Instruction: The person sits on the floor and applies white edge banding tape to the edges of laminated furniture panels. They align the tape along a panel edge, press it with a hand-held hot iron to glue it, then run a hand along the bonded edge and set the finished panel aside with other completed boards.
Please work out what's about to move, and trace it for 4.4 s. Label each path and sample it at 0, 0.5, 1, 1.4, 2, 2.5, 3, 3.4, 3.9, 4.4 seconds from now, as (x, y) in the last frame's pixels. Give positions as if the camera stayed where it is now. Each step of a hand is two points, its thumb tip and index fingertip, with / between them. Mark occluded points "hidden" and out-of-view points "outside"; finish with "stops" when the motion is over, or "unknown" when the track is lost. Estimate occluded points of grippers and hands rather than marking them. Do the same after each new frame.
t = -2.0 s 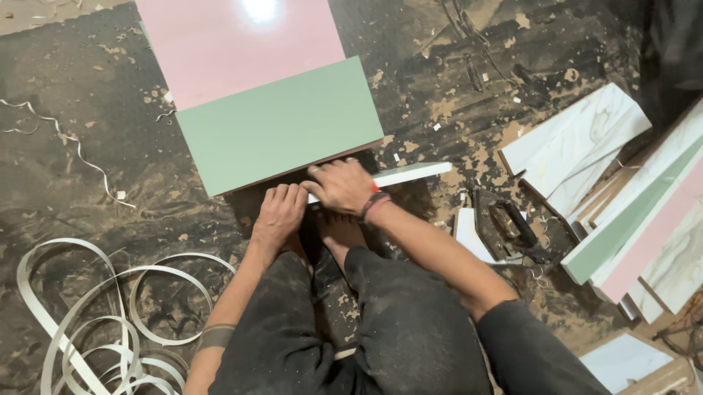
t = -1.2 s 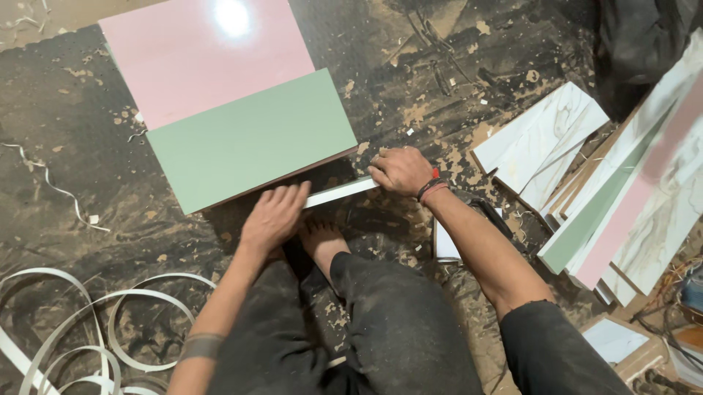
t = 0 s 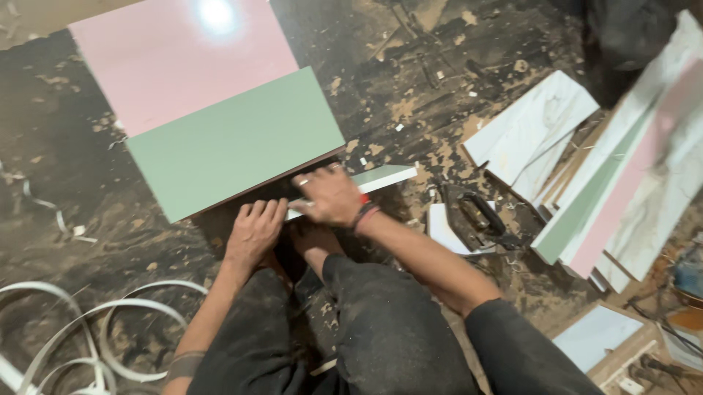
green laminated panel: (357, 184) (319, 208) (336, 226) (379, 180) (358, 145) (343, 142) stops
green laminated panel: (235, 144) (235, 144) (235, 144) (235, 144) (235, 144) (235, 144) (237, 162) (231, 183) (273, 253) (276, 234)
white edge banding tape: (82, 340) (82, 340) (82, 340) (82, 340) outside outside outside outside outside hidden
left hand: (279, 219)/(283, 198) (258, 226)/(250, 206) (258, 194)/(257, 189) (255, 203)/(255, 190) (186, 303)/(177, 286) (167, 262)/(160, 264) (200, 229)/(182, 217) (196, 244)/(207, 235) (175, 258)/(170, 236) (263, 217)/(256, 197)
right hand: (294, 199)/(303, 177) (396, 185)/(395, 149) (420, 157)/(422, 143) (459, 180)/(449, 171) (401, 163)/(397, 173) (337, 159)/(346, 121) (334, 216)/(320, 195) (305, 215)/(299, 198) (309, 188)/(296, 179) (305, 200)/(302, 154)

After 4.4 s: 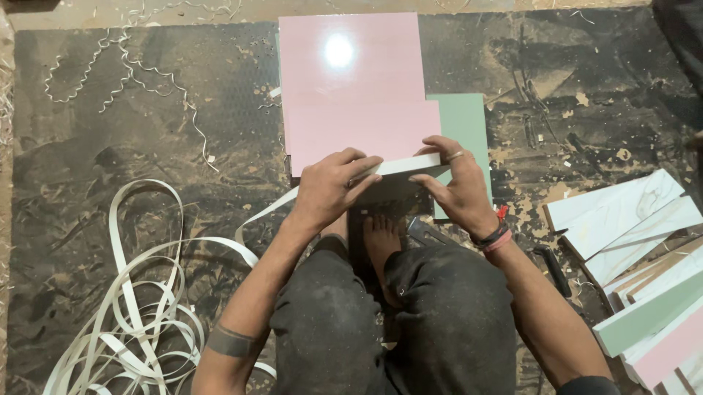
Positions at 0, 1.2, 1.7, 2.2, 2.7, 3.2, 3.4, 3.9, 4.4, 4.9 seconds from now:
green laminated panel: (393, 184) (417, 182) (414, 185) (412, 185) (398, 185) (359, 194) (354, 197) (349, 200) (355, 196) (358, 196)
white edge banding tape: (143, 302) (202, 260) (199, 266) (164, 281) (118, 305) (84, 338) (83, 335) (75, 339) (82, 339) (75, 349)
metal clothes iron with black handle: (552, 272) (552, 272) (534, 271) (513, 175) (455, 163) (396, 164) (384, 165) (376, 165) (379, 163) (384, 164)
left hand: (379, 176)/(379, 160) (400, 176)/(403, 171) (400, 174)/(402, 170) (403, 174)/(402, 171) (386, 174)/(386, 172) (354, 177)/(347, 173) (350, 181)/(341, 152) (351, 179)/(324, 131) (353, 162)/(354, 171) (359, 163)/(355, 176)
right hand: (411, 178)/(425, 141) (537, 179)/(540, 174) (530, 231)/(530, 238) (536, 122)/(527, 141) (452, 97)/(468, 105) (388, 100)/(404, 105) (376, 100)/(396, 108) (367, 98)/(394, 106) (368, 98)/(394, 103) (375, 101)/(396, 105)

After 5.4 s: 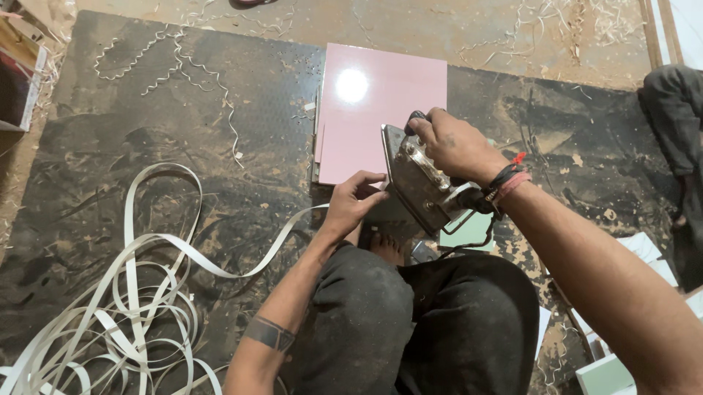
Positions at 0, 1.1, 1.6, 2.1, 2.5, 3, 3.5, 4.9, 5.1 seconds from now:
green laminated panel: (387, 208) (411, 198) (421, 205) (420, 206) (427, 206) (416, 205) (421, 215) (430, 207) (429, 208)
white edge banding tape: (134, 287) (159, 271) (206, 241) (267, 232) (238, 237) (186, 255) (172, 260) (214, 234) (221, 229)
metal clothes iron with black handle: (422, 179) (480, 179) (540, 275) (547, 310) (537, 303) stops
left hand: (385, 193)/(384, 177) (390, 192)/(393, 177) (382, 204)/(384, 189) (370, 206)/(377, 197) (376, 206)/(379, 196) (387, 201)/(387, 178) (382, 198)/(391, 192) (453, 179)/(439, 138) (437, 178)/(420, 137)
right hand: (416, 123)/(431, 131) (477, 134)/(487, 132) (541, 236)/(534, 246) (553, 280)/(551, 285) (530, 217)/(529, 210) (426, 169)/(428, 163) (358, 196)/(353, 149) (441, 211)/(441, 197) (441, 210)/(442, 198)

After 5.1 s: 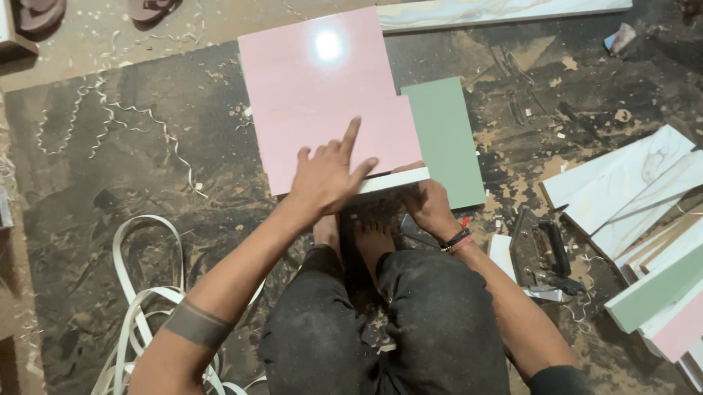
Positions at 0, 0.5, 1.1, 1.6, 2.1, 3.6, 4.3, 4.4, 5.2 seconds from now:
white edge banding tape: (148, 302) (135, 311) (135, 312) (131, 314) (144, 312) (137, 319) stops
left hand: (375, 160)/(348, 117) (422, 198)/(420, 135) (449, 203)/(455, 141) (360, 216)/(356, 159) (449, 212)/(458, 155) (370, 205)/(363, 167) (372, 205)/(362, 174) stops
right hand: (399, 189)/(396, 175) (402, 189)/(400, 176) (399, 187)/(396, 175) (395, 188)/(392, 173) (405, 191)/(401, 169) (422, 168)/(414, 167) (425, 164)/(436, 176) (423, 165)/(432, 178) (423, 167)/(425, 170)

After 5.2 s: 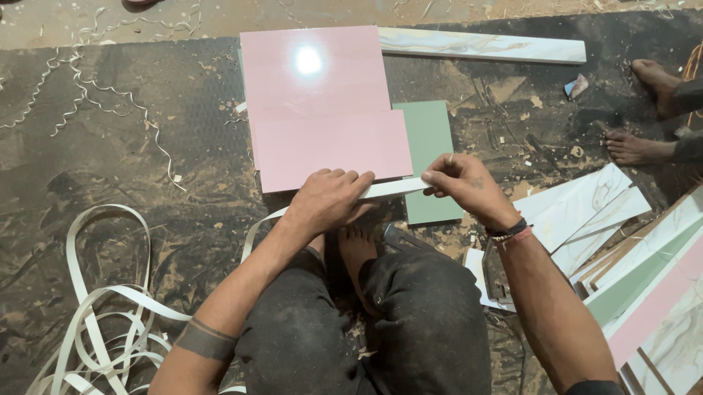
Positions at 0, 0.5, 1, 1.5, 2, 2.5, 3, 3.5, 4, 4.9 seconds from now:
green laminated panel: (387, 192) (387, 195) (382, 194) (351, 205) (360, 202) (355, 198) (394, 195) (368, 200) (363, 201) (356, 203)
white edge banding tape: (108, 309) (107, 313) (106, 314) (96, 324) (103, 312) (112, 314) (112, 336) (114, 328) (129, 295) (124, 304)
left hand: (371, 205)/(364, 179) (372, 207)/(363, 183) (365, 205)/(366, 174) (341, 207)/(332, 193) (342, 205)/(338, 193) (327, 203)/(322, 187) (335, 206)/(331, 188) (303, 215)/(300, 202) (294, 219)/(292, 207) (289, 217)/(288, 204)
right hand: (424, 174)/(424, 177) (431, 177)/(426, 180) (440, 141)/(449, 142) (324, 172)/(336, 151) (350, 161)/(359, 147) (349, 199)/(337, 173) (461, 193)/(461, 177) (427, 190)/(431, 177) (427, 193)/(424, 179) (424, 196)/(424, 182)

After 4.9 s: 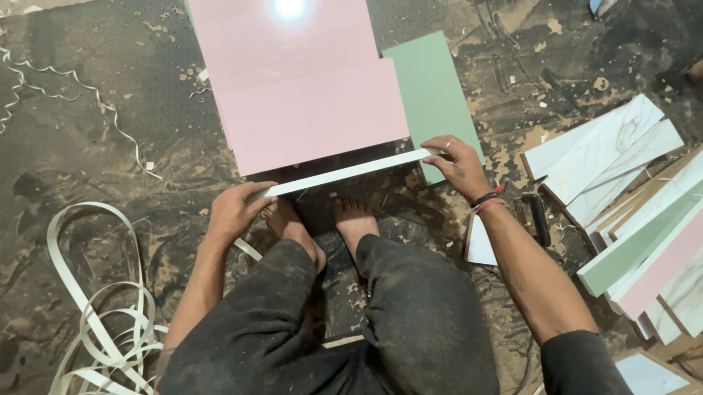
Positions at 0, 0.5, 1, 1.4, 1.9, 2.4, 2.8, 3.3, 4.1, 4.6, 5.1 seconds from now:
green laminated panel: (347, 174) (369, 169) (366, 170) (367, 168) (362, 171) (345, 175) (335, 178) (355, 171) (292, 185) (350, 178) (322, 177)
white edge banding tape: (104, 318) (111, 313) (117, 300) (109, 300) (107, 317) (103, 347) (105, 336) (108, 348) outside outside outside
metal clothes iron with black handle: (531, 219) (531, 219) (531, 219) (517, 222) (451, 160) (372, 164) (345, 165) (445, 155) (279, 190) (239, 203) (303, 191)
left hand: (275, 198)/(272, 182) (366, 177)/(369, 160) (362, 176)/(354, 165) (365, 173)/(354, 163) (367, 175)/(356, 166) (341, 181)/(331, 170) (311, 186)/(303, 180) (313, 184)/(304, 177) (269, 190)/(265, 183) stops
right hand: (424, 158)/(423, 142) (424, 157)/(423, 144) (524, 169)/(537, 162) (513, 185)/(518, 188) (456, 155)/(468, 145) (380, 151)/(404, 142) (351, 153)/(368, 141) (464, 114)/(482, 108) (298, 151)/(319, 148) (270, 159)/(287, 154) (339, 150)/(355, 141)

